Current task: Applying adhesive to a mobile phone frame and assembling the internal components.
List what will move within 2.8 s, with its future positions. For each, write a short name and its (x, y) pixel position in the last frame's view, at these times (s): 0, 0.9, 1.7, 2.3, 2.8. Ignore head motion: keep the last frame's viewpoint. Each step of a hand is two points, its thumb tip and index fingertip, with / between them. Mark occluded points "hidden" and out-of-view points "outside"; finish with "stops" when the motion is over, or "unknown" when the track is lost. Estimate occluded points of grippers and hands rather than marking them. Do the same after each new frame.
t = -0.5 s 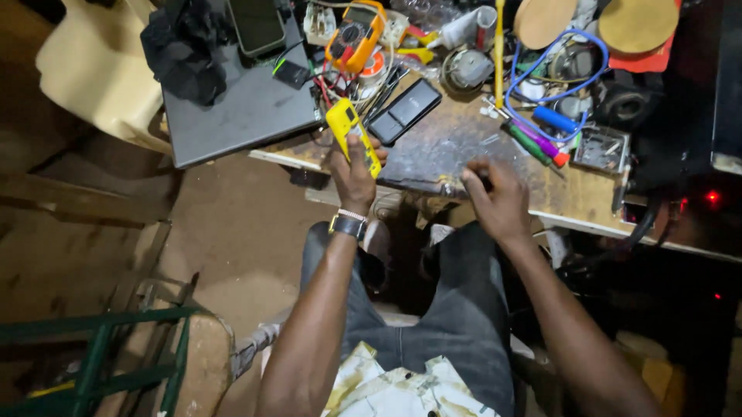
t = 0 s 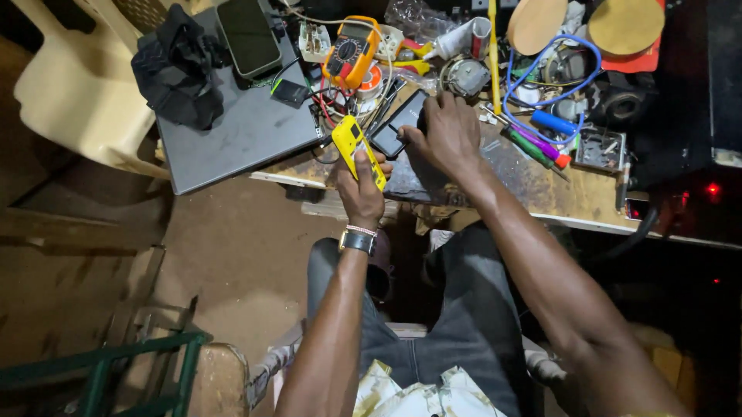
yellow mobile phone: (358, 152) (358, 151) (362, 152) (458, 161) (470, 160)
black phone battery: (409, 115) (408, 109) (505, 159) (506, 158) (490, 171)
left hand: (358, 151)/(381, 159) (359, 150)/(380, 157) (361, 151)/(379, 155) (436, 145)/(476, 156) (454, 148)/(474, 166)
right hand: (404, 129)/(432, 113) (400, 129)/(417, 89) (516, 157)/(512, 162) (523, 156)/(520, 150) (507, 163)/(512, 142)

